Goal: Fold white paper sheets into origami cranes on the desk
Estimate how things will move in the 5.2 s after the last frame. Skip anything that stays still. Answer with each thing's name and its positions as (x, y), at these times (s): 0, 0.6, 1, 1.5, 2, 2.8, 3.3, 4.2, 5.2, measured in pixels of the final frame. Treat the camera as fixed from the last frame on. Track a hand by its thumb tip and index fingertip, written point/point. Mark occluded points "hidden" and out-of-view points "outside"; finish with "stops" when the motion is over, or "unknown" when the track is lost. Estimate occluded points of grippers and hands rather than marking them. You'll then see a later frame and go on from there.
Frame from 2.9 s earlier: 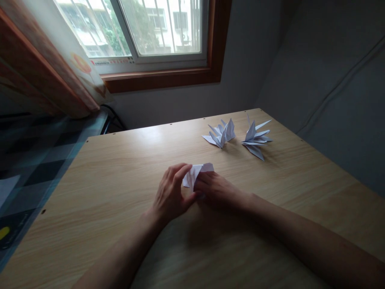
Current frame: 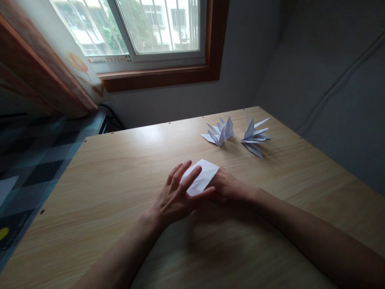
left hand: (198, 195)/(214, 192) (198, 189)/(197, 186) (194, 182)/(189, 182) (196, 185)/(193, 185) (188, 176)/(189, 157) (190, 177)/(193, 169) (195, 185)/(198, 180) (202, 197)/(204, 188) (202, 200)/(208, 193)
right hand: (204, 196)/(195, 187) (208, 194)/(208, 189) (208, 184)/(207, 186) (206, 188)/(197, 186) (207, 192)/(198, 184) (205, 204)/(193, 188) (208, 182)/(202, 184) (209, 176)/(198, 169) (213, 179)/(197, 178)

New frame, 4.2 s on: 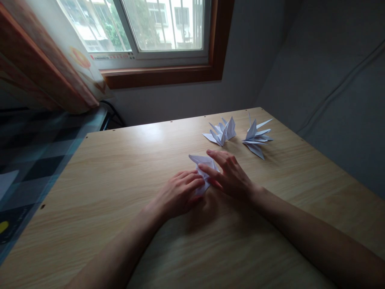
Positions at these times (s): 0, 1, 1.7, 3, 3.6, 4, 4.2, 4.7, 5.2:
partly folded white paper sheet: (203, 171) (205, 171) (204, 176) (204, 185) (204, 189) (206, 189) (207, 189) (204, 183) (201, 178)
left hand: (202, 196)/(205, 187) (202, 199)/(209, 193) (208, 206)/(214, 189) (192, 177)/(196, 176) (204, 199)/(196, 191) (213, 224)/(199, 191) (210, 225)/(202, 190) (193, 179)/(190, 184) (190, 177)/(184, 171)
right hand: (210, 175)/(200, 167) (214, 178)/(199, 177) (212, 171)/(201, 163) (211, 173)/(208, 172) (206, 194)/(211, 188) (210, 209)/(209, 185) (215, 204)/(204, 181) (213, 174)/(218, 178) (208, 176)/(209, 171)

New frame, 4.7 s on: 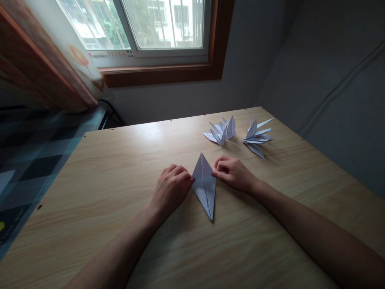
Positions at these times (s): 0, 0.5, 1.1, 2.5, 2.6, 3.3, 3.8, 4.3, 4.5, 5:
partly folded white paper sheet: (204, 183) (201, 178) (201, 174) (199, 177) (199, 177) (198, 176) (199, 176) (199, 178) (199, 178) (197, 171)
left hand: (193, 179)/(190, 183) (190, 177)/(184, 171) (190, 174)/(187, 158) (193, 181)/(196, 177) (194, 182)/(196, 177) (191, 179)/(189, 170) (191, 180)/(187, 168) (199, 187)/(190, 181) (199, 188)/(191, 181) (204, 198)/(200, 176)
right hand: (213, 174)/(218, 178) (208, 176)/(209, 171) (209, 170)/(212, 164) (205, 179)/(202, 174) (205, 180)/(203, 175) (206, 173)/(206, 162) (208, 173)/(206, 165) (210, 177)/(206, 179) (204, 183)/(205, 177) (206, 186)/(202, 184)

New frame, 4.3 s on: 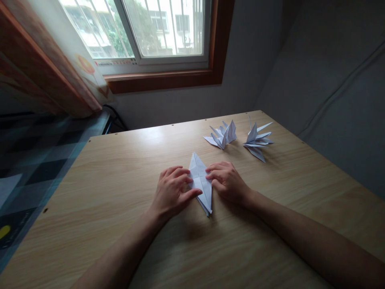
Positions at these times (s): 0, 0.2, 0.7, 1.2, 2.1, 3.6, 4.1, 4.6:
left hand: (201, 191)/(192, 185) (200, 192)/(193, 184) (206, 201)/(201, 180) (204, 195)/(196, 191) (200, 191)/(200, 189) (202, 201)/(206, 188) (201, 198)/(203, 190) (202, 195)/(206, 192)
right hand: (211, 180)/(207, 182) (205, 187)/(207, 181) (207, 189)/(204, 187) (206, 188)/(210, 189) (207, 189)/(203, 190) (206, 179)/(203, 174) (210, 180)/(207, 182) (207, 179)/(206, 172)

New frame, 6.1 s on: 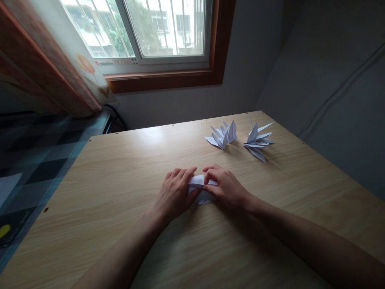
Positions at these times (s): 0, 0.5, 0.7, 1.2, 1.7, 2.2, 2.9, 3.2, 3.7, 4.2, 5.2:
partly folded white paper sheet: (202, 186) (202, 185) (202, 186) (199, 179) (203, 181) (203, 181) (204, 180) (205, 180) (205, 183) (202, 183) (198, 185)
left hand: (198, 187)/(197, 170) (196, 185)/(195, 172) (196, 185)/(195, 172) (196, 187)/(201, 176) (199, 191)/(199, 187) (202, 193)/(199, 196) (199, 193)/(207, 187) (199, 192)/(207, 186) (199, 192)/(205, 185) (200, 191)/(205, 189) (203, 183)/(197, 179)
right hand: (205, 186)/(205, 186) (205, 186)/(203, 165) (207, 186)/(208, 187) (207, 183)/(208, 187) (210, 187)/(209, 186) (207, 190)/(212, 190) (209, 182)/(204, 172) (208, 179)/(204, 172) (212, 179)/(209, 180) (208, 183)/(205, 179) (199, 181)/(203, 185)

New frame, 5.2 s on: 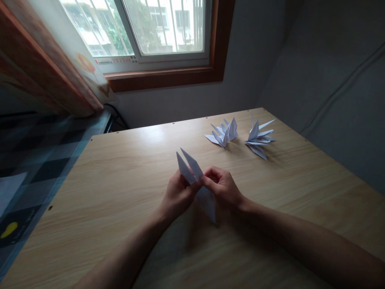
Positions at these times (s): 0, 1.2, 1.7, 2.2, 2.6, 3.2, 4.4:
partly folded white paper sheet: (199, 183) (198, 169) (199, 168) (191, 168) (191, 171) (186, 172) (185, 168)
left hand: (203, 181)/(197, 177) (195, 174)/(188, 171) (198, 177)/(196, 176) (197, 177)/(199, 173) (199, 179)/(201, 177) (201, 181)/(201, 178) (179, 164)/(177, 163)
right hand: (200, 179)/(203, 183) (201, 177)/(207, 172) (203, 176)/(206, 172) (204, 184)/(194, 180) (205, 183)/(203, 169) (204, 179)/(200, 179) (196, 197)/(188, 183)

